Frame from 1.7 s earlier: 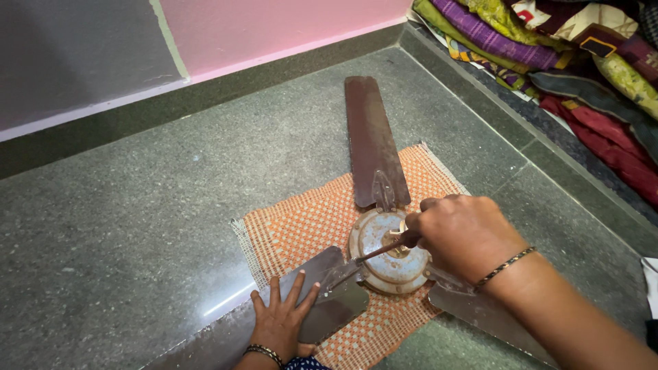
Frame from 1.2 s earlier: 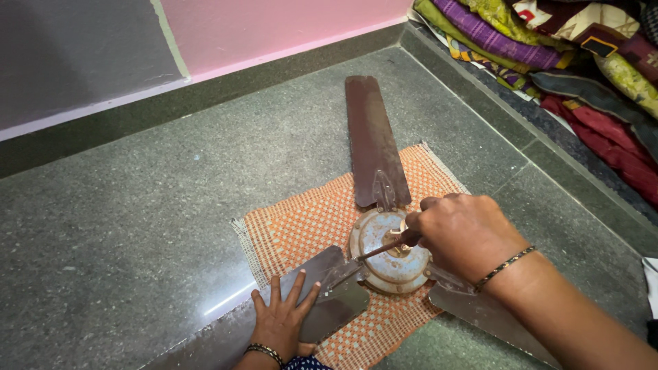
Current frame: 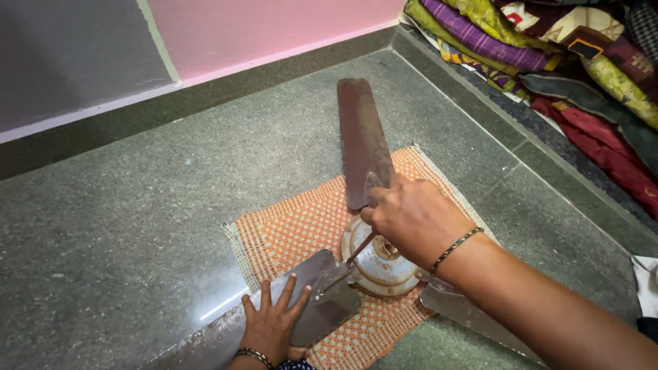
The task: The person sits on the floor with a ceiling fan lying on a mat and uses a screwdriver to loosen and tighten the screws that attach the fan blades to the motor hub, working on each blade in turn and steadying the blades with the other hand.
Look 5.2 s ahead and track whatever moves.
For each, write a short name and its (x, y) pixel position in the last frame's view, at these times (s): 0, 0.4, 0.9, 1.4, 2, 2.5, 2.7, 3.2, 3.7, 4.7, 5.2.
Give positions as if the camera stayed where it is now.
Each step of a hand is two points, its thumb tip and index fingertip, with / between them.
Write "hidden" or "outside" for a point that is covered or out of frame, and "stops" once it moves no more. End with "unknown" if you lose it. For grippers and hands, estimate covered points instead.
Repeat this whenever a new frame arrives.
dark-handled screwdriver: (374, 234) (368, 243) (377, 237) (376, 236) (366, 249) (365, 245) (366, 245) (363, 250) (367, 246) (395, 271) (392, 270)
right hand: (385, 223)/(378, 219) (390, 243)/(377, 238) (402, 235)/(391, 225) (391, 232)/(382, 224) (390, 247)/(373, 240) (382, 240)/(366, 229) (381, 239)/(375, 228) (378, 239)/(359, 225) (383, 239)/(371, 226) (431, 284)/(406, 272) (423, 284)/(402, 270)

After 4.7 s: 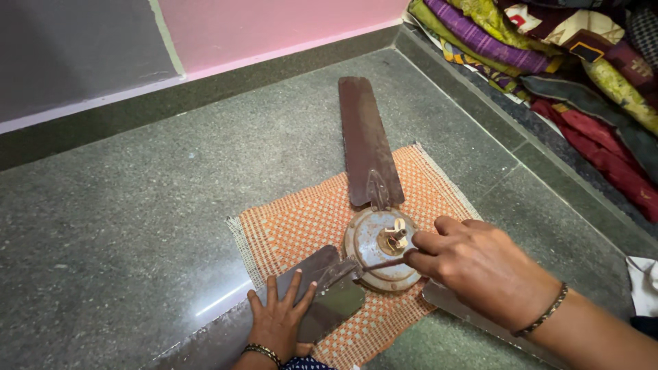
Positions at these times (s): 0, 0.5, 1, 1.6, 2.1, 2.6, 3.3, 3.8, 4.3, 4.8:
dark-handled screwdriver: (404, 260) (401, 259) (385, 261) (396, 256) (401, 256) (386, 267) (513, 256) (509, 255) (523, 259) (517, 255)
left hand: (309, 355)/(313, 283) (310, 356)/(312, 282) (310, 355)/(313, 283) (308, 354)/(313, 283) (307, 355)/(313, 283) (295, 307)/(314, 277) (298, 293)/(312, 274) (299, 296)/(313, 277) (298, 300)/(313, 278) (298, 303)/(313, 278)
right hand: (439, 273)/(415, 262) (431, 273)/(411, 260) (416, 264)/(398, 258) (414, 248)/(401, 239) (413, 262)/(397, 233) (373, 268)/(387, 252) (524, 258)/(549, 237) (517, 258)/(540, 231) (564, 235)/(581, 228) (553, 232)/(567, 226)

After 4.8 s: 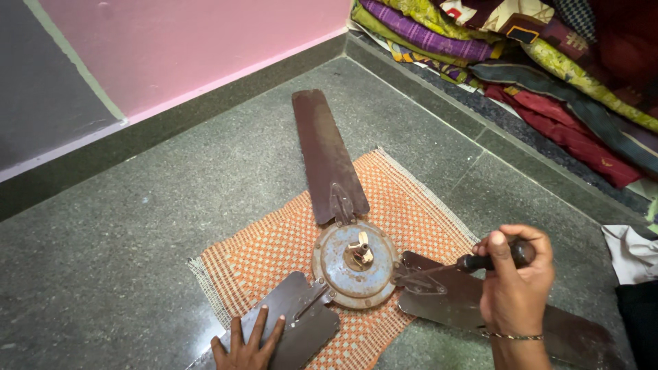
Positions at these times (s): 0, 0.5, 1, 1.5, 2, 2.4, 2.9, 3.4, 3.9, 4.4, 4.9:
dark-handled screwdriver: (465, 264) (463, 267) (476, 265) (464, 250) (447, 245) (445, 247) (440, 252) (443, 250) (449, 257) (447, 252) (432, 263)
right hand: (495, 235)/(508, 227) (509, 240)/(494, 253) (551, 214)/(530, 235) (517, 199)/(499, 222) (464, 203)/(473, 219) (478, 239)/(457, 240) (486, 247)/(457, 235) (467, 251)/(475, 234) (452, 260)/(460, 238) (461, 255)/(468, 233) (459, 264)/(448, 259)

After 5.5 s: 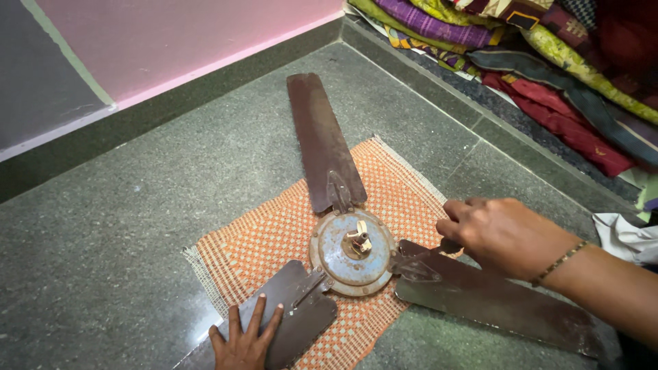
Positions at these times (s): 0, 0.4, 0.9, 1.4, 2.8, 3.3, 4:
dark-handled screwdriver: (445, 247) (442, 251) (444, 252) (435, 265) (429, 252) (424, 245) (443, 249)
left hand: (269, 337)/(281, 300) (269, 340)/(280, 302) outside/(279, 308) (265, 334)/(279, 303) (274, 348)/(279, 305) (281, 357)/(283, 298) (273, 344)/(281, 301)
right hand: (472, 246)/(449, 230) (461, 256)/(449, 235) (454, 250)/(448, 237) (455, 265)/(454, 252) (452, 254)/(441, 244) (444, 245)/(446, 238) (469, 243)/(459, 236)

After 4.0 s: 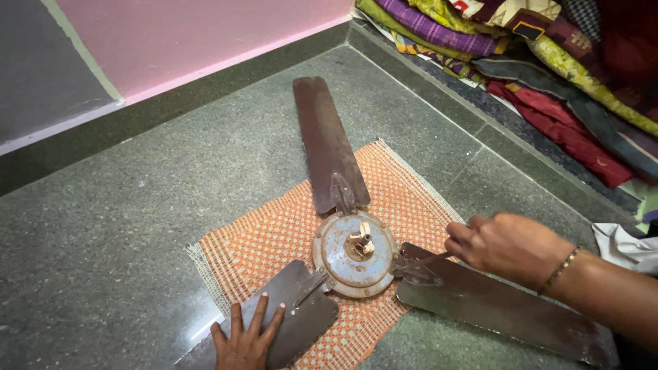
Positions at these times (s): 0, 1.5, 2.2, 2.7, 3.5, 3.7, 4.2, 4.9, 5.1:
dark-handled screwdriver: (449, 253) (471, 253) (453, 233) (443, 234) (438, 234) (440, 231) (453, 225) (460, 232) (450, 235)
left hand: (274, 344)/(283, 301) outside/(283, 303) outside/(282, 304) outside/(282, 304) (281, 351)/(285, 300) (284, 365)/(285, 300) (275, 352)/(282, 300) outside/(285, 302) outside/(285, 302)
right hand: (475, 247)/(465, 241) (499, 255)/(486, 248) (481, 238)/(465, 228) (467, 241)/(456, 231) (456, 232)/(456, 227) (458, 225)/(457, 223) (469, 216)/(473, 212) (532, 168)/(498, 202) (502, 182)/(491, 232)

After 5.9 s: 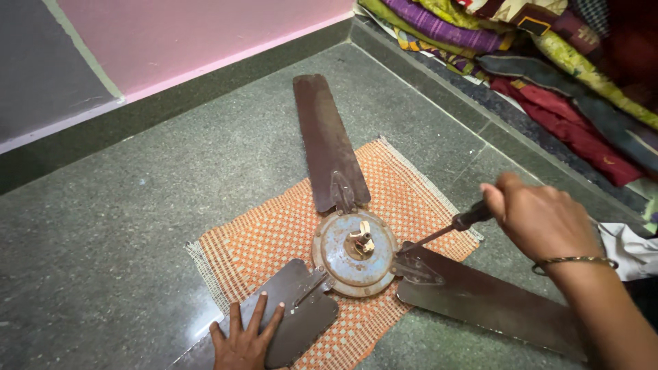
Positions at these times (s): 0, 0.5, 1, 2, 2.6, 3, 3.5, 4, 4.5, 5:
dark-handled screwdriver: (460, 223) (454, 218) (456, 226) (462, 225) (455, 226) (459, 227) (448, 232) (446, 229) (458, 238) (465, 243)
right hand: (485, 189)/(503, 196) (479, 216)/(473, 208) (471, 226)/(462, 225) (486, 220)/(478, 211) (479, 224)/(470, 203) (489, 226)/(475, 209) (482, 229)/(463, 220) (464, 232)/(462, 215) (490, 239)/(472, 227) (511, 249)/(486, 236)

